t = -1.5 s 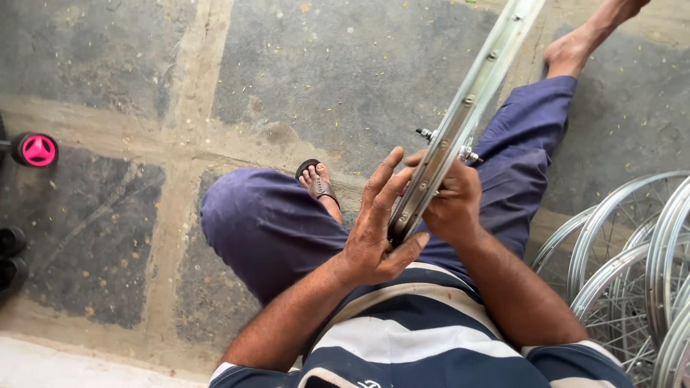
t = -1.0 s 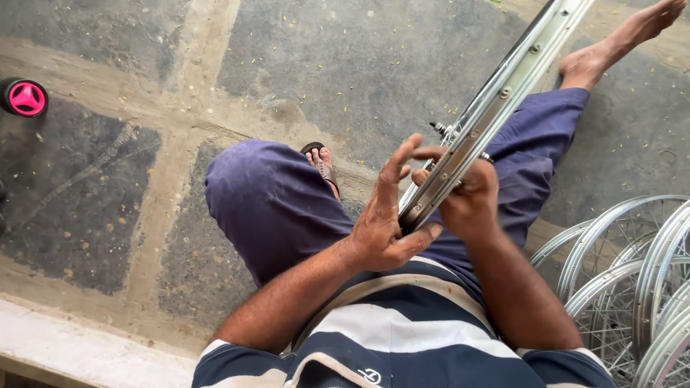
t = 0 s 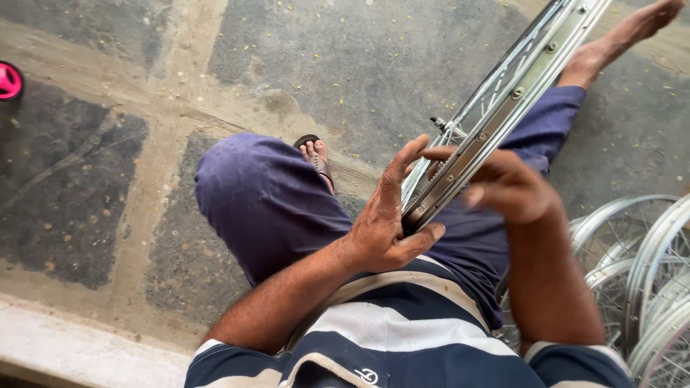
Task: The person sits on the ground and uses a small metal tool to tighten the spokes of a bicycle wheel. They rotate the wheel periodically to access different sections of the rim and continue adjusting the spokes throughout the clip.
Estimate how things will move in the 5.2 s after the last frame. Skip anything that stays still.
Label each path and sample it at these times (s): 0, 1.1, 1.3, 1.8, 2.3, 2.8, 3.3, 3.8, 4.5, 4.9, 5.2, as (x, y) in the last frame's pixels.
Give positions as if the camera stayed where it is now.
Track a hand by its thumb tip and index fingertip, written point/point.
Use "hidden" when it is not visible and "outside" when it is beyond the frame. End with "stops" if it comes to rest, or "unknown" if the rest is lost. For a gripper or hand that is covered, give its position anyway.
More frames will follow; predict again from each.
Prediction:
left hand: (436, 229)/(409, 142) (433, 228)/(411, 143) (432, 231)/(412, 148) (438, 231)/(415, 147) (424, 232)/(416, 151) (424, 230)/(413, 147) (425, 225)/(415, 142) (422, 223)/(411, 142) (428, 225)/(416, 143) (430, 227)/(421, 144) (428, 228)/(423, 144)
right hand: (467, 206)/(438, 169) (438, 161)/(452, 133) (446, 179)/(467, 158) (441, 160)/(464, 143) (427, 172)/(429, 163) (436, 172)/(465, 178) (438, 172)/(455, 138) (428, 158)/(441, 135) (437, 167)/(466, 171) (484, 196)/(455, 174) (438, 171)/(463, 155)

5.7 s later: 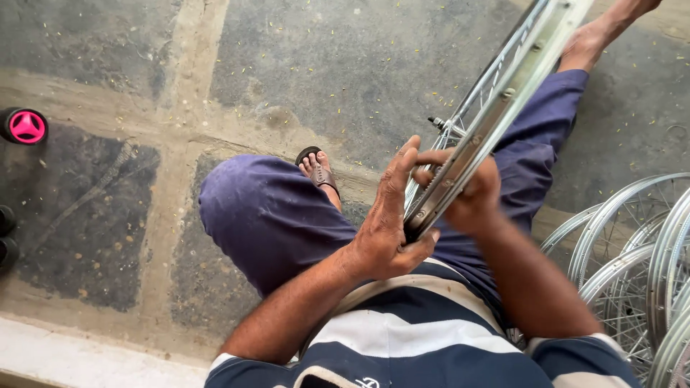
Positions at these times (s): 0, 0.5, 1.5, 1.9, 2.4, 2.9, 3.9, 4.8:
silver spoked bicycle wheel: (470, 129) (465, 130) (463, 127) (460, 130) (459, 129) (464, 127) (467, 130) (441, 111)
left hand: (428, 231)/(405, 152) (425, 230)/(404, 148) (422, 221)/(419, 150) (422, 222)/(389, 140) (422, 226)/(395, 142) (425, 227)/(400, 139) (423, 232)/(397, 145) (403, 195)/(373, 111)
right hand: (417, 172)/(421, 152) (439, 167)/(450, 158) (461, 174)/(453, 160) (459, 190)/(458, 177) (428, 181)/(451, 153) (430, 184)/(431, 149) (447, 180)/(429, 161) (393, 146)/(400, 125)

